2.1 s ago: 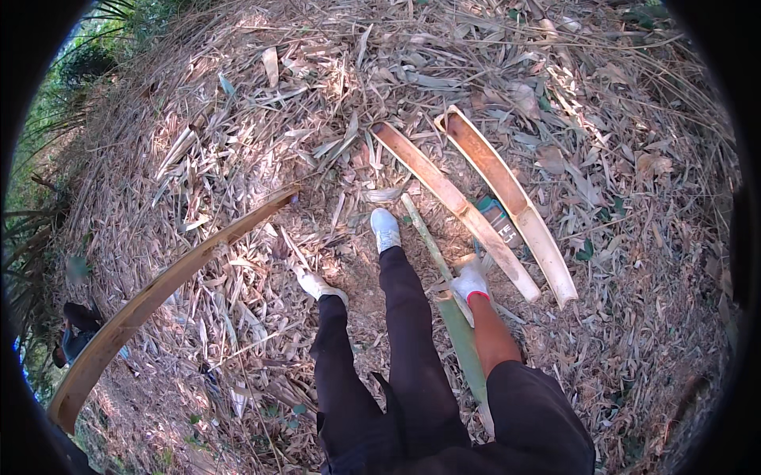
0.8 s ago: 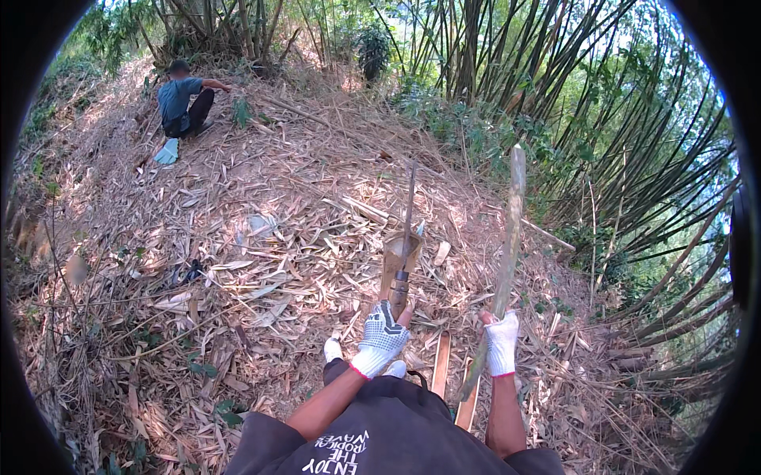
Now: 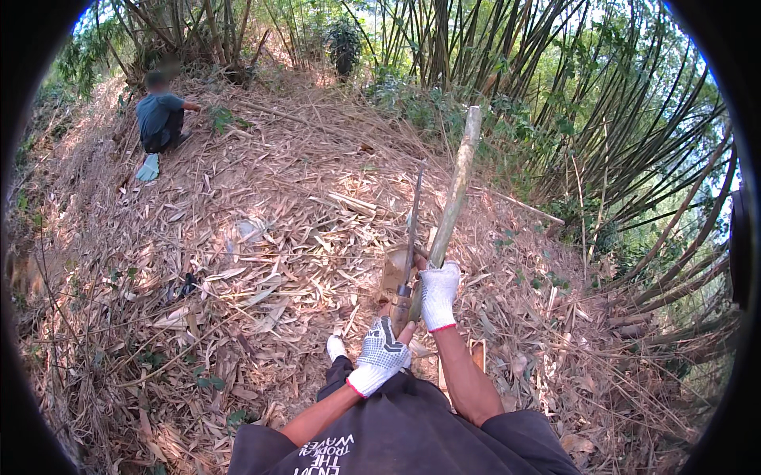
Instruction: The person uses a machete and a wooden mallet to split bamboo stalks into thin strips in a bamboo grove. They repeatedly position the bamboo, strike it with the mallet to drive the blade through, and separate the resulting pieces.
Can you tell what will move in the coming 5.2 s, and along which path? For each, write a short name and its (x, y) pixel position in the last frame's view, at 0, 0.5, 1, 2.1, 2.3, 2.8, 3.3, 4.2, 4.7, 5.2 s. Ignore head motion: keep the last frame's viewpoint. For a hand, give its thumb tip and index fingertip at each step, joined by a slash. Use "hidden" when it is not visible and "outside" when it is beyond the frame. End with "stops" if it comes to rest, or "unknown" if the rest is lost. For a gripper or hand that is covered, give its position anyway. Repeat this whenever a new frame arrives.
machete with wooden handle: (407, 271) (407, 280) (412, 271) (400, 260) (402, 257) (398, 255) (394, 252) (397, 278) (384, 278) (384, 288)
wooden stick mallet: (451, 214) (449, 220) (453, 181) (516, 142) (631, 218) (649, 237) (438, 224) (451, 181) (425, 254) (426, 274)
tan split bamboo length: (396, 271) (396, 276) (400, 271) (392, 261) (396, 257) (397, 255) (404, 260) (400, 263) (393, 256) (398, 254)
left hand: (410, 327)/(395, 309) (410, 338)/(394, 323) (418, 329)/(400, 323) (406, 315)/(385, 308) (405, 314)/(387, 302) (400, 305)/(380, 290) (387, 303)/(379, 295) (392, 311)/(384, 302) (383, 306)/(373, 298) (386, 309)/(381, 302)
right hand: (416, 261)/(425, 264) (417, 271)/(430, 269) (479, 278)/(492, 266) (530, 282)/(537, 266) (533, 283)/(541, 267) (573, 251)/(584, 231) (491, 292)/(496, 281) (488, 280)/(498, 264) (461, 306)/(468, 299) (453, 310)/(460, 303)

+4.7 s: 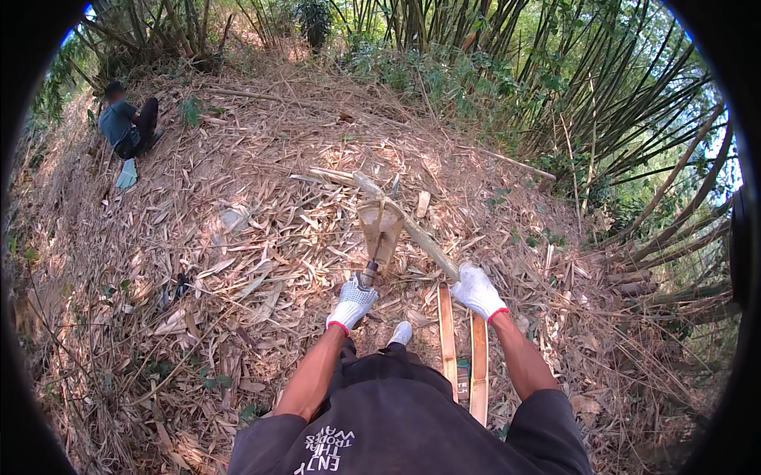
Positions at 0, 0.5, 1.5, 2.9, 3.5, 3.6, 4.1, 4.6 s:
machete with wooden handle: (373, 259) (380, 271) (388, 262) (380, 274) (381, 289) (382, 294) (381, 296) (384, 322)
wooden stick mallet: (414, 230) (425, 253) (458, 232) (487, 201) (417, 266) (433, 275) (420, 336) (420, 336)
tan split bamboo length: (380, 235) (386, 230) (412, 188) (415, 191) (440, 207) (441, 211) (437, 237) (401, 222)
left hand: (374, 289)/(363, 281) (379, 289)/(373, 282) (384, 266)/(379, 265) (376, 277)/(373, 275) (378, 290)/(374, 290) (379, 294)/(374, 293) (380, 303)/(372, 299) (379, 208)/(381, 191)
right hand: (457, 284)/(463, 276) (449, 284)/(456, 276) (446, 246)/(453, 241) (432, 257)/(441, 257) (425, 288)/(432, 287) (429, 295)/(436, 295) (445, 275)/(451, 267) (410, 225)/(414, 219)

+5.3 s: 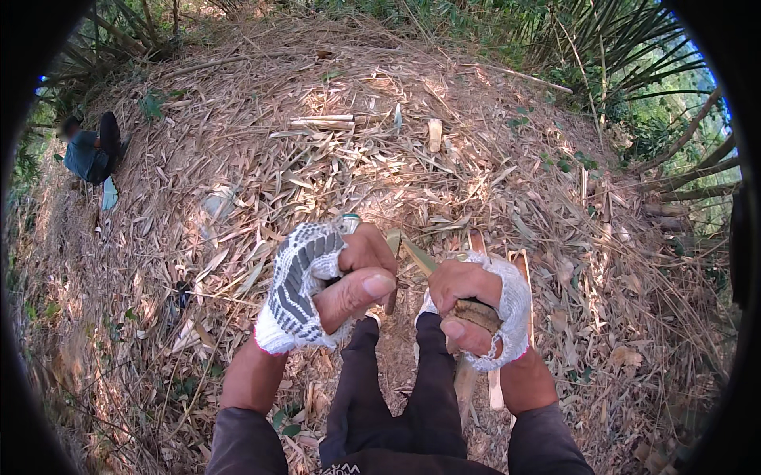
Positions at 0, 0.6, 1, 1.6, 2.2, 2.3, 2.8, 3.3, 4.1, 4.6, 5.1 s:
tan split bamboo length: (410, 255) (287, 243) (306, 276) (380, 331) (344, 305) (347, 308) (367, 327) (416, 342) (416, 434) outside outside
left hand: (392, 290)/(372, 294) (141, 248)/(159, 259) (193, 324)/(200, 298) (345, 424)/(363, 407) (346, 309)/(353, 315) (362, 315)/(366, 323) (382, 338)/(386, 340) (463, 379)/(458, 373) outside outside outside
right hand: (437, 331)/(445, 310) (629, 272)/(617, 264) (570, 365)/(543, 326) (382, 413)/(366, 399) (346, 398)/(335, 395) (353, 402)/(342, 397) (402, 441)/(393, 434) outside/(430, 464) outside outside outside

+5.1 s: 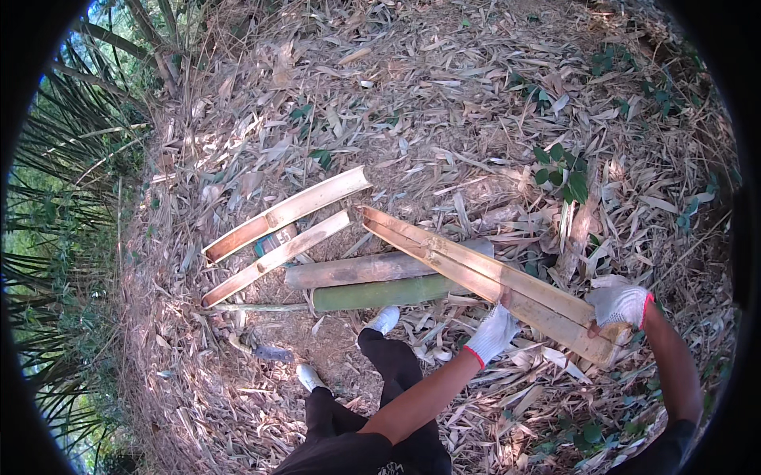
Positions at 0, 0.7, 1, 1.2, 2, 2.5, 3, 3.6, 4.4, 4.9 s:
tan split bamboo length: (487, 280) (478, 216) (459, 209) stops
narrow bamboo half: (275, 258) (275, 258) (275, 258) (275, 258) (275, 258) (275, 264) (270, 263) (226, 241) (129, 419) (191, 442)
left hand: (503, 287)/(517, 285) (357, 307)/(361, 308) (275, 388)/(272, 390) (295, 395)/(291, 397) (273, 424)/(278, 424) (290, 391)/(303, 393) (292, 379)/(296, 381) (195, 266)/(187, 257) (118, 431)/(120, 436) (161, 467)/(162, 472)
right hand: (591, 337)/(587, 312) (579, 186)/(578, 182) (542, 234)/(542, 230) (492, 294)/(493, 293) (320, 266)/(326, 262) (329, 230)/(330, 224) (324, 223)/(324, 220) (183, 251)/(184, 245) (201, 361)/(200, 357) (251, 345)/(252, 343)

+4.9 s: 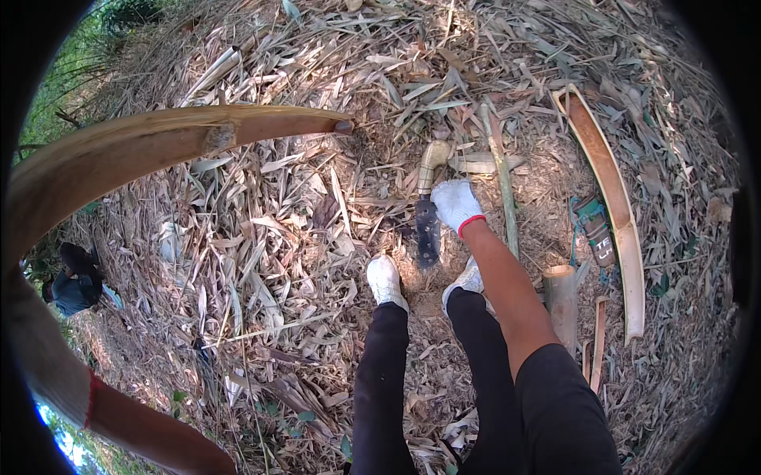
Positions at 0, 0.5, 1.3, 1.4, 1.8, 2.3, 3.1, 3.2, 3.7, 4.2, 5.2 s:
machete with wooden handle: (426, 211) (454, 217) outside outside hidden hidden hidden hidden hidden hidden hidden
narrow bamboo half: (167, 140) (153, 182) (236, 73) (233, 73) (254, 116) (256, 129) (251, 140) (255, 140) (242, 137) (255, 133) (224, 135)
right hand: (443, 199)/(442, 195) (464, 185)/(468, 182) outside outside unknown

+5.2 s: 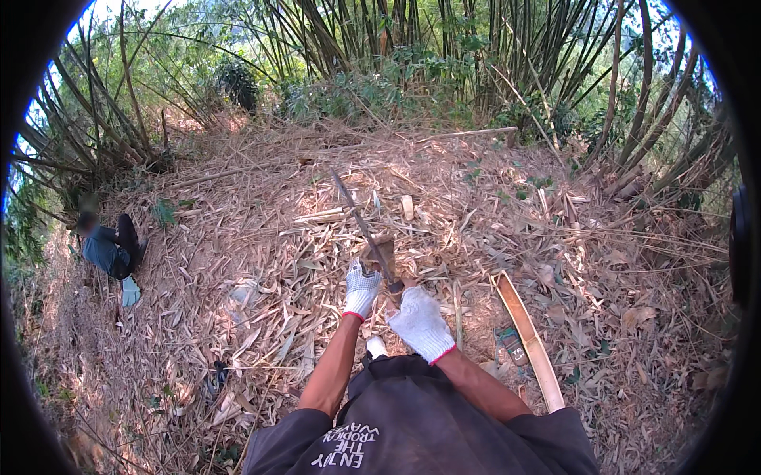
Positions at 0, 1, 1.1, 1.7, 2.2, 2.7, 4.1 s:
machete with wooden handle: (372, 243) (365, 262) (367, 262) (361, 268) (356, 274) (342, 260) hidden
narrow bamboo half: (379, 256) (359, 261) (362, 264) (356, 273) (350, 271) (360, 257) hidden
left hand: (377, 271)/(365, 263) (395, 328)/(375, 312) (397, 323)/(378, 310) (385, 333)/(369, 315) (375, 341)/(365, 332) (363, 324)/(352, 316) unknown
right hand: (389, 305)/(406, 289) (392, 263)/(389, 235) (389, 262)/(384, 235) (379, 262)/(375, 247) (367, 269)/(368, 253) (362, 262)/(369, 244) (463, 355)/(467, 357)

